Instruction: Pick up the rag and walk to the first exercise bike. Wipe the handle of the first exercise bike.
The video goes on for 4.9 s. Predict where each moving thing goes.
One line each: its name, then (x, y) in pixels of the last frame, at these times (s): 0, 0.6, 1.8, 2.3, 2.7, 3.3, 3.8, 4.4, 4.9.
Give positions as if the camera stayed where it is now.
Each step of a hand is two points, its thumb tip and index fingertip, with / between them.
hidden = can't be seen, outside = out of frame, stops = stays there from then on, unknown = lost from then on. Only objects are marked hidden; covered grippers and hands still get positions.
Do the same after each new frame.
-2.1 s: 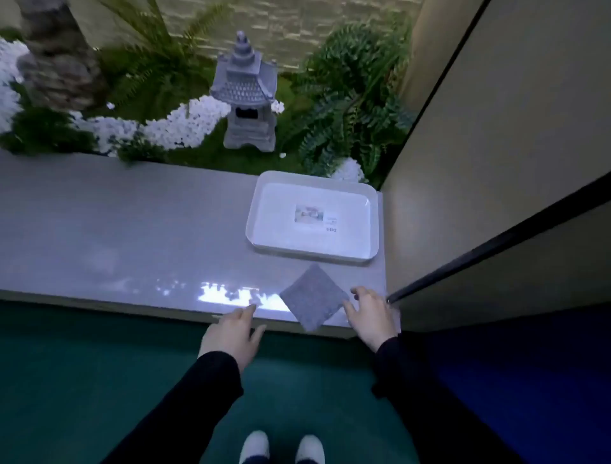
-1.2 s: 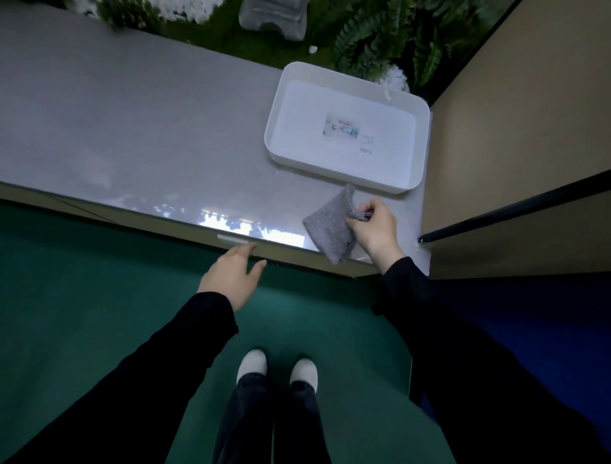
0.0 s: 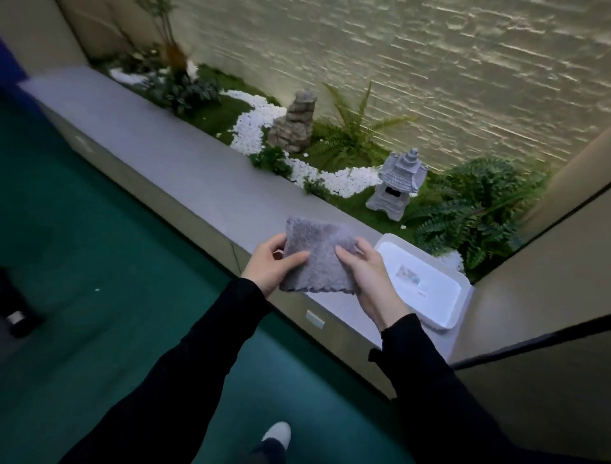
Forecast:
gray rag: (320, 256) (233, 368) hidden hidden hidden hidden hidden hidden hidden
left hand: (308, 254)/(308, 241) (265, 424)/(239, 374) unknown
right hand: (334, 247)/(334, 242) (228, 388)/(231, 380) unknown

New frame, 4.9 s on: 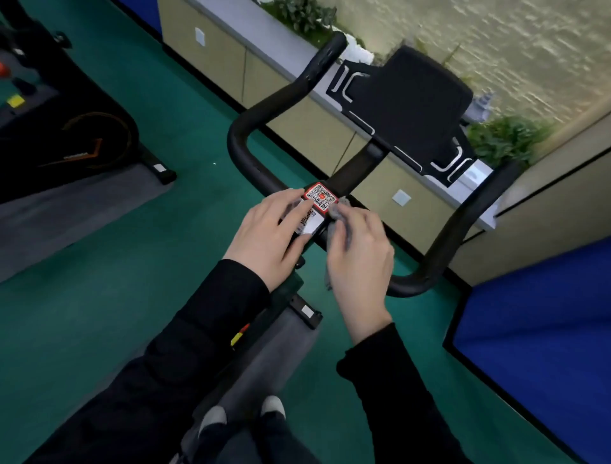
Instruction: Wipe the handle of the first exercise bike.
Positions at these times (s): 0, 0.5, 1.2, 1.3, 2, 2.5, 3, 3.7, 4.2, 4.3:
gray rag: (336, 218) (341, 228) (386, 276) (381, 282) (322, 306) (342, 300) (333, 296) (390, 315) (418, 305) (421, 302)
left hand: (306, 232)/(305, 204) (307, 230)/(307, 204) (317, 237)/(322, 202) (316, 236)/(322, 201) (310, 235)/(321, 204) (301, 228)/(319, 204) (307, 229)/(321, 204) (379, 275)/(372, 260) stops
right hand: (338, 222)/(336, 206) (341, 231)/(342, 223) (372, 245)/(370, 253) (373, 245)/(369, 248) (329, 298)/(327, 295) (348, 283)/(344, 277) (344, 282)/(336, 281) (397, 303)/(397, 309) (412, 292)/(429, 290) (423, 291)/(435, 286)

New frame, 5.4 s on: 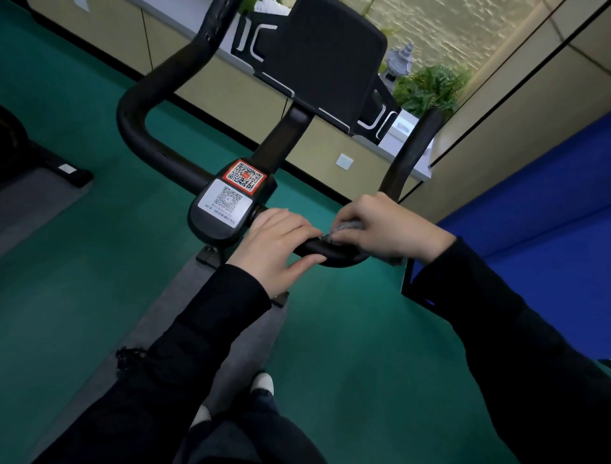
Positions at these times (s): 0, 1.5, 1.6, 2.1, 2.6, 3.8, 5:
gray rag: (347, 230) (389, 236) (391, 240) (348, 277) (365, 263) (369, 207) (397, 193)
left hand: (324, 252)/(315, 236) (344, 257)/(332, 241) (345, 258)/(333, 242) (350, 257)/(335, 244) (364, 249)/(341, 238) (373, 246)/(354, 234) (388, 223)/(363, 220)
right hand: (330, 234)/(336, 239) (388, 238)/(398, 220) (390, 239)/(403, 224) (359, 263)/(349, 249) (379, 243)/(366, 235) (367, 205)/(358, 208) (399, 202)/(400, 182)

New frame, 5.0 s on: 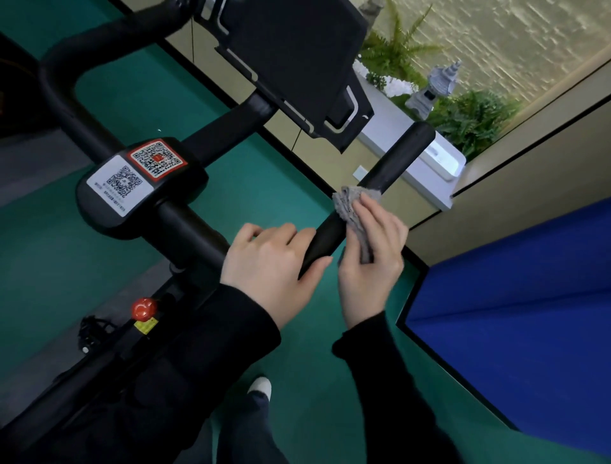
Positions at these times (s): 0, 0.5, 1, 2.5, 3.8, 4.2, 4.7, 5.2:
gray rag: (354, 215) (342, 239) (330, 261) (400, 185) (354, 168) (372, 154) (379, 144) (400, 153)
left hand: (325, 250)/(305, 240) (326, 251)/(312, 232) (331, 252)/(313, 236) (344, 234)/(331, 208) (346, 232)/(332, 206) (346, 232)/(332, 205) (381, 207)/(362, 171) (368, 212)/(361, 172)

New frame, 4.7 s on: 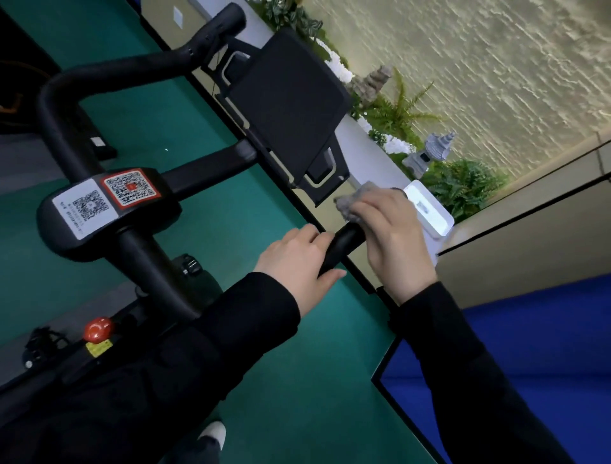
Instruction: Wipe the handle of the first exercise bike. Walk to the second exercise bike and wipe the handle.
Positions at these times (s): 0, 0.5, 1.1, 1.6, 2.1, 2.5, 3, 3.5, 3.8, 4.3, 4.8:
gray rag: (353, 203) (373, 213) (410, 200) (370, 240) (340, 275) (372, 307) (390, 396) outside outside outside (493, 362)
left hand: (348, 263)/(336, 225) (336, 266)/(335, 226) (328, 273)/(329, 237) (328, 272)/(329, 236) (332, 269)/(333, 232) (340, 274)/(335, 226) (357, 368)/(375, 312) outside outside (403, 418)/(396, 390) (418, 343)/(397, 322)
right hand: (362, 216)/(353, 206) (376, 237)/(375, 219) (406, 208)/(405, 190) (383, 228)/(384, 214) (342, 260)/(343, 246) (373, 308)/(382, 292) (391, 402)/(399, 384) outside outside outside (497, 367)/(494, 357)

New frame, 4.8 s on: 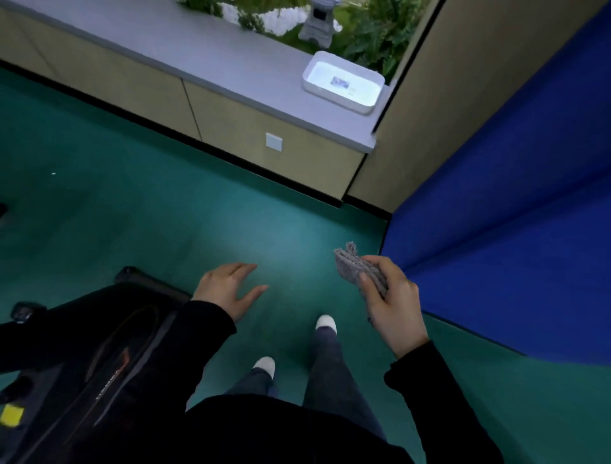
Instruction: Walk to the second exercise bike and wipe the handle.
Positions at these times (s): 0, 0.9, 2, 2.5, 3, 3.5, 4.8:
gray rag: (358, 269) (377, 137) outside outside outside outside outside
left hand: (267, 287)/(251, 268) (315, 176)/(286, 170) (150, 67)/(126, 69) (85, 35)/(57, 40) outside outside outside
right hand: (363, 274)/(359, 262) (380, 138)/(373, 132) outside outside outside outside outside

